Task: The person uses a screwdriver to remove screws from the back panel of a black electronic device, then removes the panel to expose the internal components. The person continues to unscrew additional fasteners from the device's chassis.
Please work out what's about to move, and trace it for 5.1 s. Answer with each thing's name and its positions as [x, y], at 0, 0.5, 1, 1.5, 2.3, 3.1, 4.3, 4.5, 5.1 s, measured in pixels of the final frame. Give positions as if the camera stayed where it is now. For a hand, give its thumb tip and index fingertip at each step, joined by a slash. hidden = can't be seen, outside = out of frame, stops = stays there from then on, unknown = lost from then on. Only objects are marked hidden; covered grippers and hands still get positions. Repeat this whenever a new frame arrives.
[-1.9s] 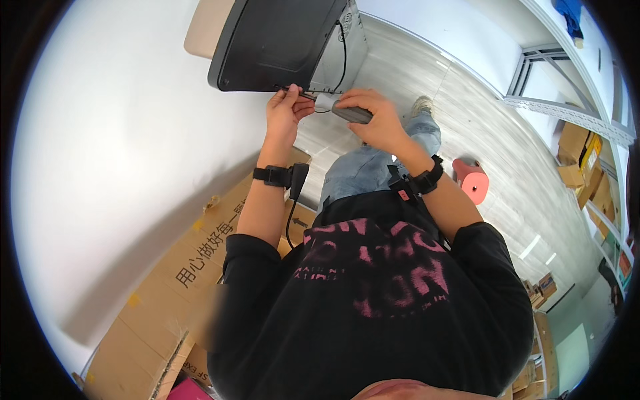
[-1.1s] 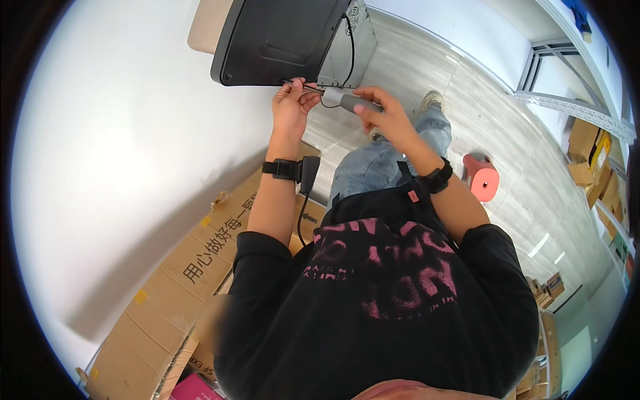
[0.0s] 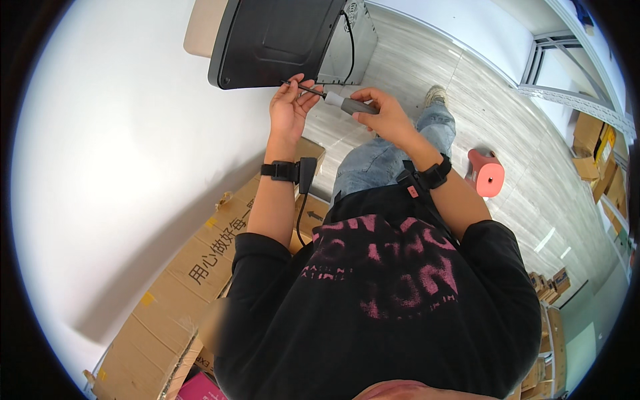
gray-handled screwdriver: [339, 101] [340, 101] [342, 102] [341, 100] [340, 103] [354, 103] [514, 23] [508, 20] [461, 12]
left hand: [292, 81]/[301, 76] [293, 81]/[303, 76] [294, 81]/[303, 76] [294, 81]/[302, 74] [296, 81]/[300, 73] [287, 80]/[305, 74] outside outside outside
right hand: [356, 116]/[353, 98] [357, 116]/[354, 97] [361, 121]/[359, 99] [362, 110]/[358, 98] [356, 111]/[352, 100] [371, 112]/[366, 101] [531, 40]/[526, 31] [526, 36]/[520, 28] [479, 19]/[470, 14]

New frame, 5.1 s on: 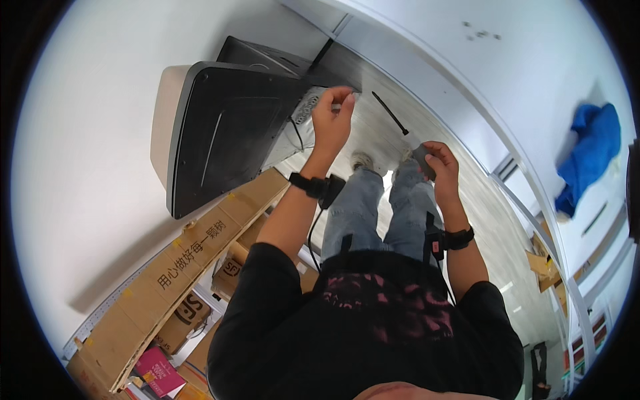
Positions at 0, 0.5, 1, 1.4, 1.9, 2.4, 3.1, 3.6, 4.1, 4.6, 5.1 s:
gray-handled screwdriver: [413, 142] [349, 126] [349, 123] [349, 120] [349, 120] [349, 116] [347, 119] stops
left hand: [350, 94]/[348, 88] [316, 90]/[326, 85] [314, 90]/[322, 84] stops
right hand: [429, 155]/[424, 146] [365, 137]/[361, 130] [366, 131]/[360, 125] [369, 126]/[360, 123] [368, 124]/[359, 122] [359, 132]/[362, 117] [358, 135]/[363, 119] [359, 137]/[363, 120] [355, 140]/[361, 120] [355, 137]/[356, 125] [358, 130]/[354, 123]

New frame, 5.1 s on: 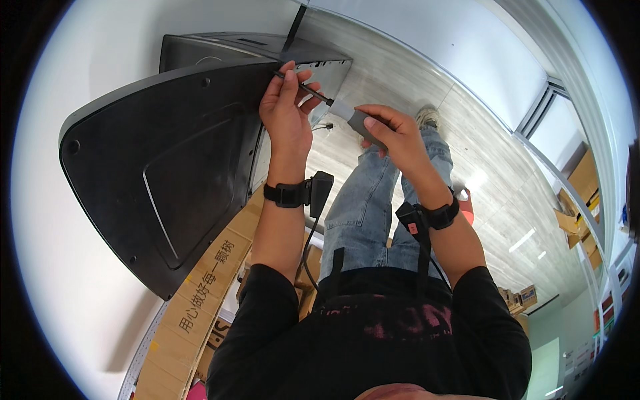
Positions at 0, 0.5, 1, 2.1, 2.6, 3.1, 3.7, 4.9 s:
right hand: [366, 120]/[357, 109] [364, 127]/[362, 106] [364, 129]/[363, 109] [367, 117]/[360, 108] [362, 131]/[367, 104] [364, 126]/[365, 99] [364, 134]/[366, 109] [379, 136]/[380, 110]

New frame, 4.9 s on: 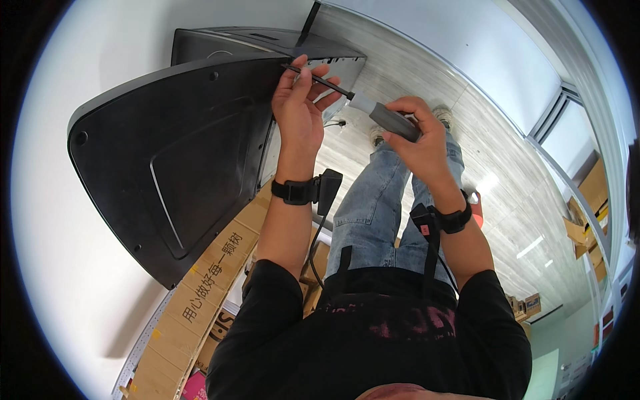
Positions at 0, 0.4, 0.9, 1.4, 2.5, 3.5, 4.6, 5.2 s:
gray-handled screwdriver: [364, 104] [388, 114] [551, 169] [541, 162] [342, 199] [110, 113] [124, 141] [136, 79]
black plastic back panel: [174, 165] [174, 165] [174, 165] [174, 165] [174, 165] [186, 192] [197, 192] [210, 182]
small metal screw: [283, 65] [306, 72] hidden hidden hidden hidden hidden hidden
right hand: [389, 135]/[390, 109] [414, 149]/[418, 125] [543, 221]/[570, 197] [542, 210]/[560, 183] [359, 217]/[354, 201] [124, 139]/[91, 109] [137, 137]/[108, 144] [165, 114]/[149, 85]

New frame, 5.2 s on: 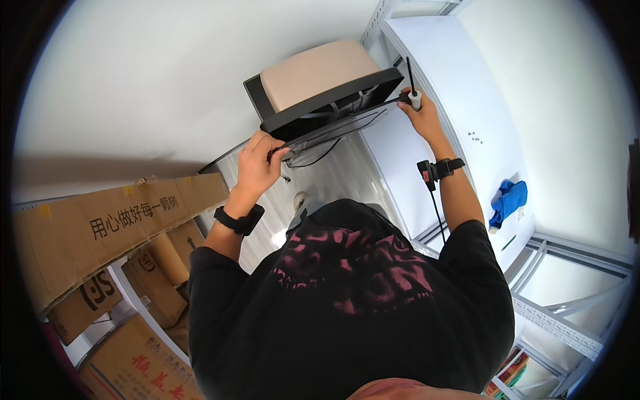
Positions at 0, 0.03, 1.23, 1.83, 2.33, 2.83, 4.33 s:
gray-handled screwdriver: [414, 95] [417, 99] [415, 89] [416, 93] [408, 87] [407, 95] [302, 199]
black plastic back panel: [340, 126] [341, 128] [338, 123] [339, 127] [331, 123] [332, 123] [292, 128]
right hand: [400, 103]/[407, 96] [401, 105]/[407, 98] [395, 91]/[400, 80] [395, 93]/[402, 83] [388, 86]/[396, 78] [389, 91]/[401, 80] [306, 214]/[310, 205]

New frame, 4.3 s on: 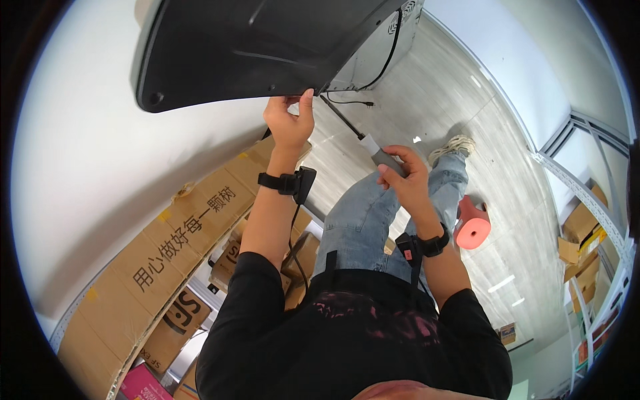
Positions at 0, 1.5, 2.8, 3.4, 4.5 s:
gray-handled screwdriver: [369, 144] [363, 143] [367, 134] [369, 134] [541, 138]
small metal screw: [317, 91] [317, 91] [317, 91] [317, 91] [535, 43]
left hand: [309, 91]/[302, 85] [309, 90]/[301, 85] [320, 96]/[331, 98] [323, 95]/[333, 90] [523, 28]/[522, 44]
right hand: [382, 167]/[385, 148] [375, 163]/[376, 150] [378, 158]/[382, 138] [379, 159]/[388, 135] [537, 173]/[556, 157]

